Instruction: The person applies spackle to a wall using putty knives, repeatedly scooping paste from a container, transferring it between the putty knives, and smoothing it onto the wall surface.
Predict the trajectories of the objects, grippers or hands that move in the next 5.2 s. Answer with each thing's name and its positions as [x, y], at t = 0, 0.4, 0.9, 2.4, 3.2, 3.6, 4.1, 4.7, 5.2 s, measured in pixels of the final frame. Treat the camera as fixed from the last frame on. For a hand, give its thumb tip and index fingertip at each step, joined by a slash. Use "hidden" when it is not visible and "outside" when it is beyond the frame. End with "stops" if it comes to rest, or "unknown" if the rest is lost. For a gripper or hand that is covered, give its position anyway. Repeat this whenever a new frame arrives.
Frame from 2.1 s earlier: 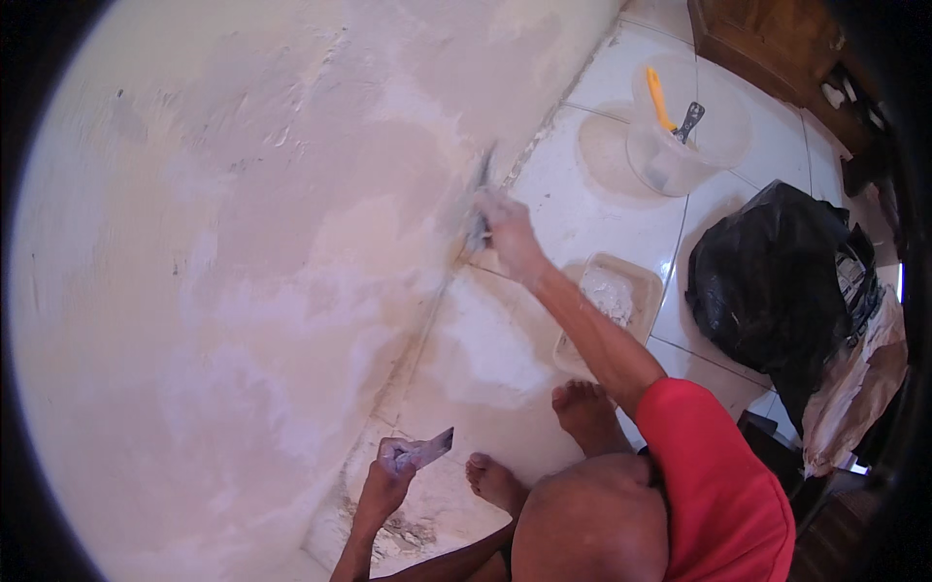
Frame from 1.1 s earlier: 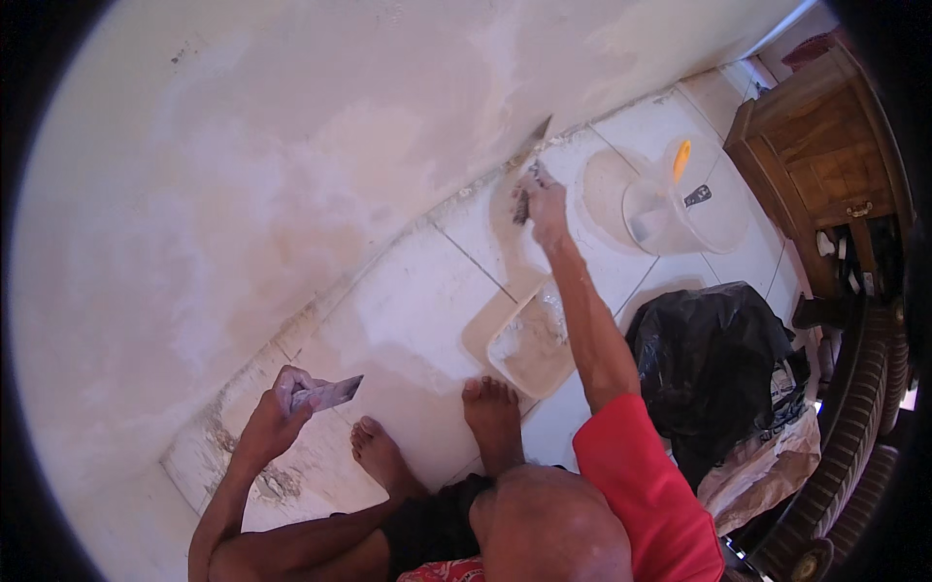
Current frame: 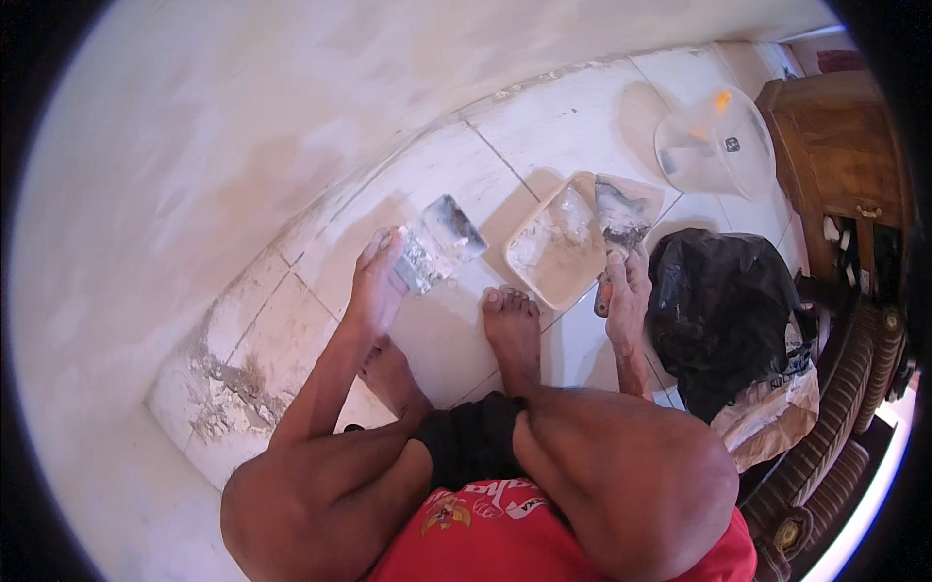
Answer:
putty knife with dark handle: [619, 240] [546, 249] [499, 236] [565, 221] [539, 198] [523, 206] [511, 212] [637, 174] [594, 180]
flat rectangular metal scraper: [438, 243] [442, 194] [444, 200] [436, 224] [423, 246] [414, 246] [416, 249] [388, 180] [365, 194]
left hand: [398, 234]/[409, 226] [399, 190]/[424, 180] [410, 197]/[434, 189] [412, 229]/[408, 207] [391, 251]/[383, 228] [384, 248]/[380, 224] [381, 249]/[384, 220] [352, 179]/[341, 149] [324, 197]/[304, 171]
right hand: [616, 256]/[609, 245] [561, 258]/[564, 256] [505, 242]/[521, 245] [595, 233]/[575, 205] [561, 218]/[548, 188] [544, 223]/[535, 192] [548, 228]/[536, 201] [705, 220]/[673, 165] [674, 227]/[631, 167]

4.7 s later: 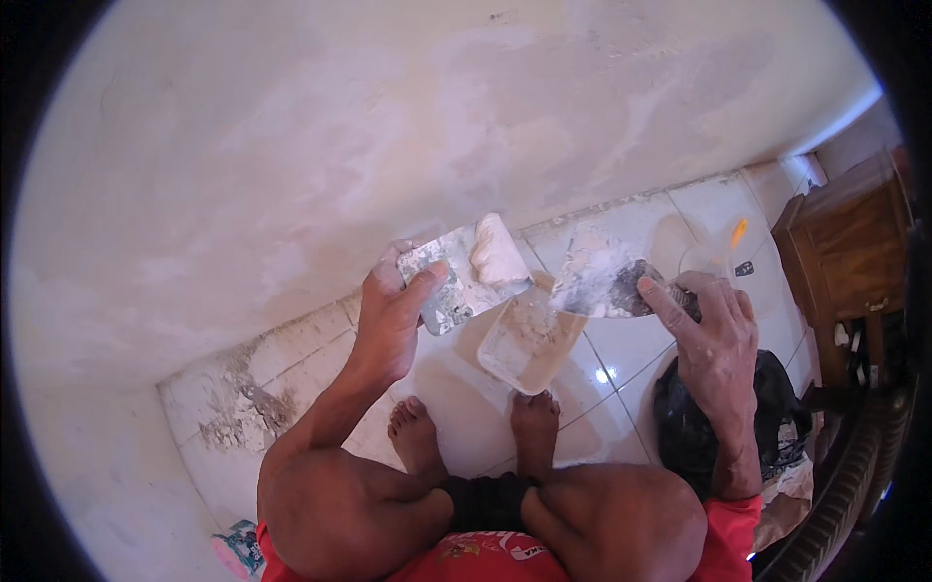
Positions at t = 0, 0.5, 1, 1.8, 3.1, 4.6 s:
putty knife with dark handle: [629, 288] [595, 290] [600, 291] hidden outside outside
flat rectangular metal scraper: [463, 274] [448, 278] [336, 271] [326, 288] [305, 309] [333, 322]
left hand: [441, 266]/[434, 244] [422, 272]/[410, 252] [300, 280]/[295, 250] [282, 299]/[289, 270] [275, 322]/[286, 286] [302, 345]/[306, 319]
right hand: [682, 322]/[651, 280] [649, 323]/[619, 281] [635, 318]/[607, 323] unknown

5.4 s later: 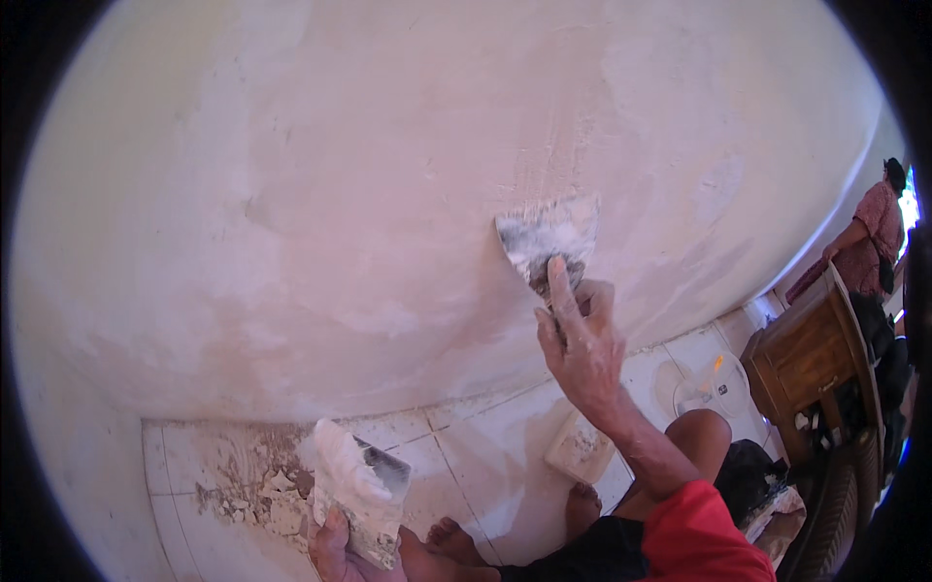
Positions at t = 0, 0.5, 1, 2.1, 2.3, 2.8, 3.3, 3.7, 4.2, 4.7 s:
putty knife with dark handle: [555, 266] [627, 245] [720, 109] [698, 231] [718, 153] [630, 281] [671, 193] [673, 274] [624, 225] [688, 201]
flat rectangular metal scraper: [360, 495] [377, 462] [359, 423] [309, 437] [316, 436] [290, 436] [302, 430] [313, 424] [302, 429] [316, 424]
left hand: [331, 518]/[340, 482] [348, 488]/[347, 448] [323, 469]/[293, 412] [288, 464]/[291, 435] [287, 464]/[289, 439] [275, 455]/[285, 429] [286, 446]/[295, 422] [295, 438]/[304, 418] [283, 444]/[297, 425] [294, 439]/[301, 421]
right hand: [549, 316]/[557, 263] [634, 311]/[643, 237] [720, 166]/[723, 91] [691, 276]/[709, 226] [719, 202]/[724, 151] [631, 320]/[639, 274] [665, 238]/[685, 196] [658, 296]/[680, 259] [611, 274]/[631, 228] [670, 237]/[693, 193]

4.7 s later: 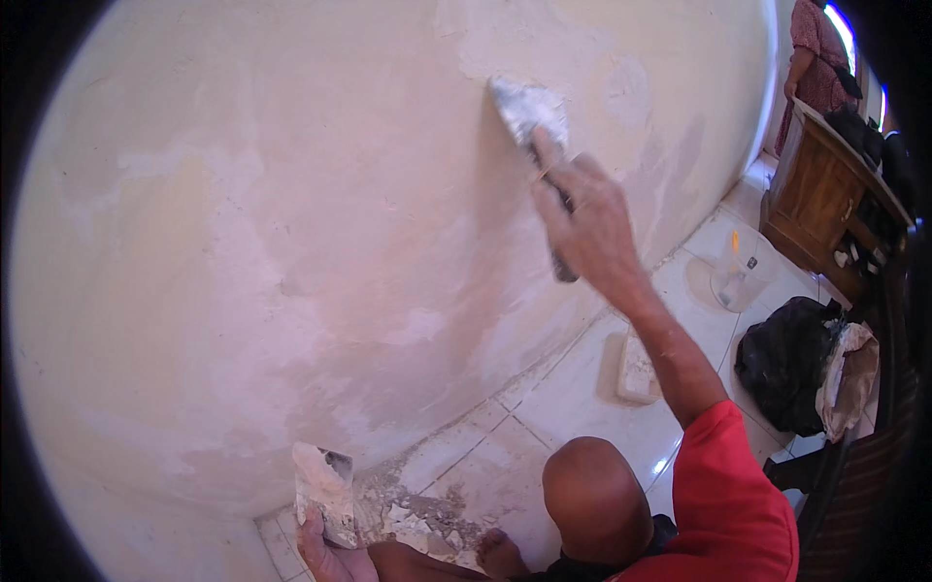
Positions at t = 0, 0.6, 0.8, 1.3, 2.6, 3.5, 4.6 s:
putty knife with dark handle: [542, 148] [543, 124] [595, 158] [499, 177] [530, 197] [542, 263] [481, 300]
right hand: [543, 197]/[542, 137] [562, 167]/[542, 125] [589, 188]/[587, 145] [522, 225]/[504, 177] [542, 239]/[534, 186] [555, 299]/[543, 258] [494, 336]/[488, 294]

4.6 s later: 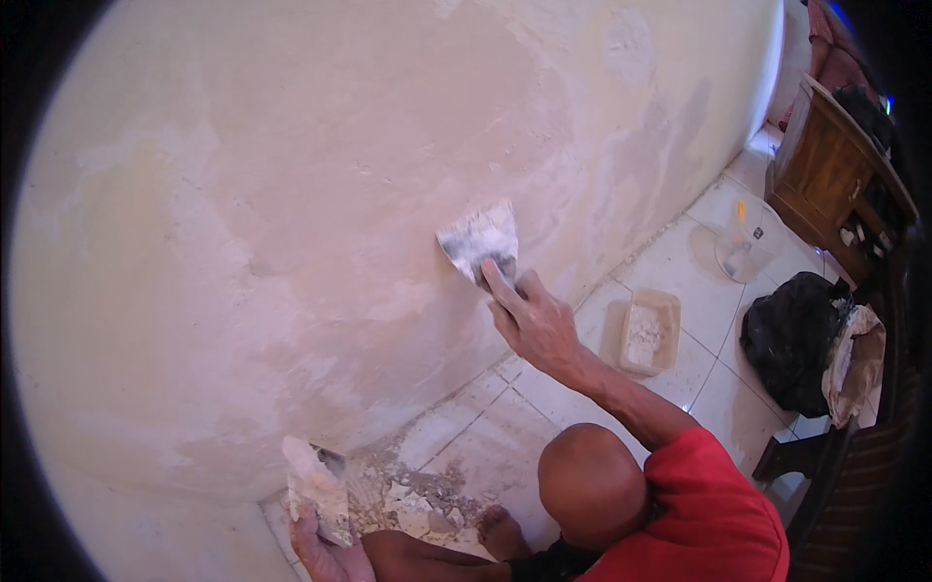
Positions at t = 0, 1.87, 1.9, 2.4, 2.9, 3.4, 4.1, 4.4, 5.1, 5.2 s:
putty knife with dark handle: [492, 263] [573, 157] [577, 136] [596, 148] [585, 181] [493, 242] [519, 277] [518, 176] [554, 166] [519, 177]
right hand: [506, 303]/[500, 257] [566, 210]/[568, 160] [569, 190]/[572, 141] [587, 175]/[598, 140] [576, 209]/[586, 159] [504, 290]/[499, 239] [531, 315]/[523, 262] [527, 228]/[521, 178] [537, 193]/[560, 148] [504, 209]/[526, 156]

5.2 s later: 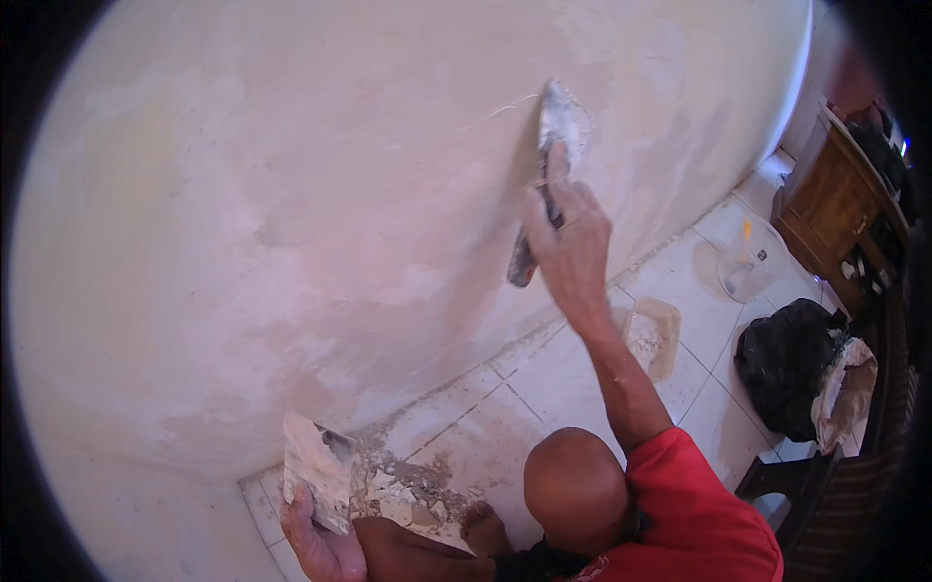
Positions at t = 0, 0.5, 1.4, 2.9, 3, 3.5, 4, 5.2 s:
putty knife with dark handle: [550, 169] [496, 215] [425, 256] [529, 224] [541, 195] [516, 255] [479, 298] [482, 213]
right hand: [532, 199]/[559, 149] [497, 268]/[490, 222] [431, 300]/[432, 250] [514, 253]/[532, 202] [519, 223]/[544, 172] [516, 278]/[529, 228] [494, 330]/[488, 282] [477, 259]/[493, 205]

